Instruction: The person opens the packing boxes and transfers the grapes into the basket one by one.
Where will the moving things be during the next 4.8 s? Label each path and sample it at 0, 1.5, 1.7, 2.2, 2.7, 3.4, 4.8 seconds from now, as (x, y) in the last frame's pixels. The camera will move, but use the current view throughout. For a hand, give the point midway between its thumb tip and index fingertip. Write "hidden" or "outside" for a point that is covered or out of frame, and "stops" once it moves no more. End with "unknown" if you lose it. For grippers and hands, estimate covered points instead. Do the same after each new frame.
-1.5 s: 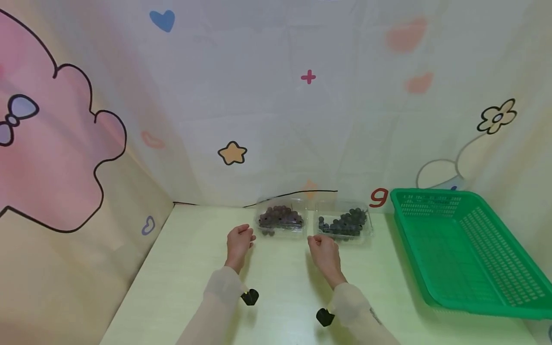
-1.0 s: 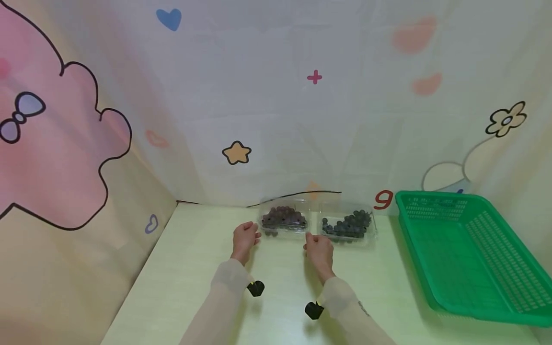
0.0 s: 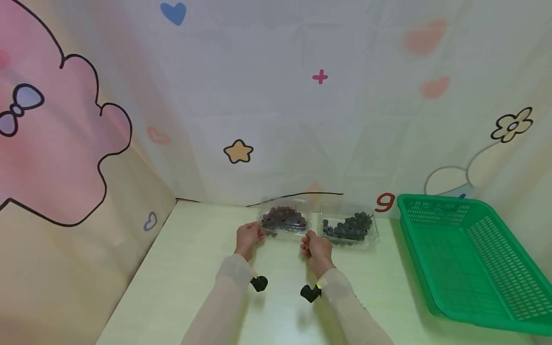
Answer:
clear plastic clamshell box of red grapes: (285, 219) (284, 235) (284, 238) (285, 244) (287, 252) (289, 260) (288, 279)
left hand: (263, 220) (263, 238) (264, 241) (264, 247) (263, 254) (263, 263) (263, 283)
right hand: (307, 229) (307, 247) (307, 250) (309, 257) (311, 264) (313, 273) (317, 295)

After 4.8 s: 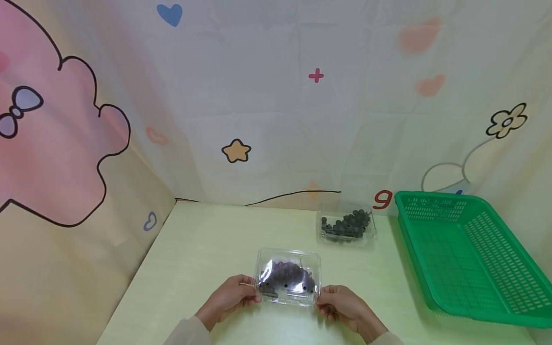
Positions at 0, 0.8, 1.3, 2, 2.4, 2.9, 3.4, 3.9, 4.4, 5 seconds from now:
clear plastic clamshell box of red grapes: (287, 277) (290, 288) (292, 292) stops
left hand: (262, 281) (263, 292) (264, 296) stops
right hand: (316, 292) (320, 304) (322, 308) (323, 310) (324, 311) (324, 312) (323, 310) (326, 304) (325, 299) (313, 291)

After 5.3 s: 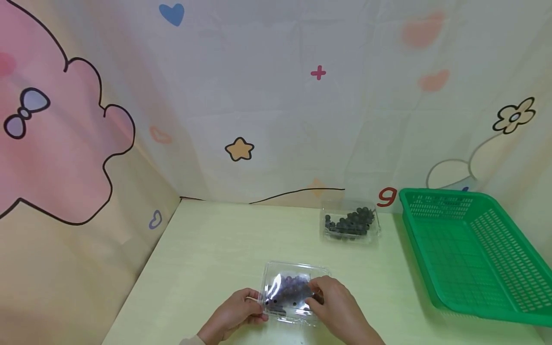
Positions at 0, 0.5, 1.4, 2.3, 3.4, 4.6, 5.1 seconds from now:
right hand: (308, 287) (296, 287) (274, 288) (264, 294) (264, 296) (265, 299) (268, 301)

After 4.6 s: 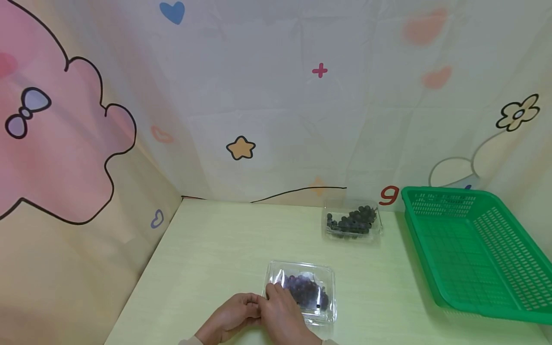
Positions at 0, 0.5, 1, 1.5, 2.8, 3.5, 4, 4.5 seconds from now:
right hand: (267, 298) (270, 300) (270, 299) (272, 297) (276, 287) (289, 287) (294, 287) (301, 289)

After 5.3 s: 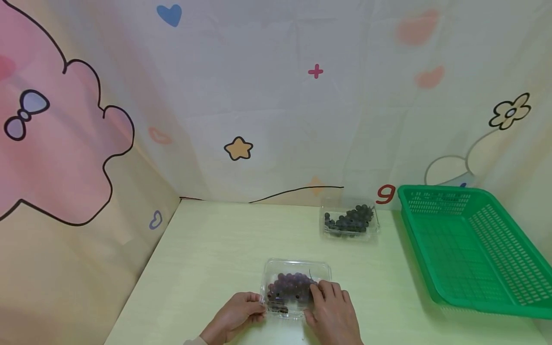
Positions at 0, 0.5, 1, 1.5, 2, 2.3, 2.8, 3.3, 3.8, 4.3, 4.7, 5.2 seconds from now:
right hand: (311, 290) (312, 294) (313, 294) (313, 294) (313, 295) (313, 295) (314, 294) (317, 294) (317, 292) (317, 291) (321, 289) (323, 283)

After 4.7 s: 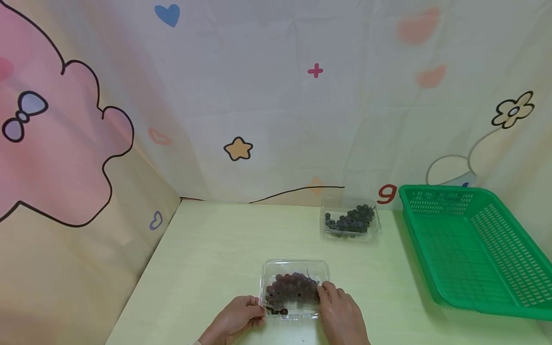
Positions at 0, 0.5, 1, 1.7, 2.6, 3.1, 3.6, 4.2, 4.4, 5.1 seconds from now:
clear plastic clamshell box of red grapes: (295, 289) (295, 289) (295, 287) (295, 287) (295, 283) (295, 280) (295, 277) stops
right hand: (321, 290) (323, 284) (325, 271) (325, 252) (322, 246) (322, 249) (322, 247) stops

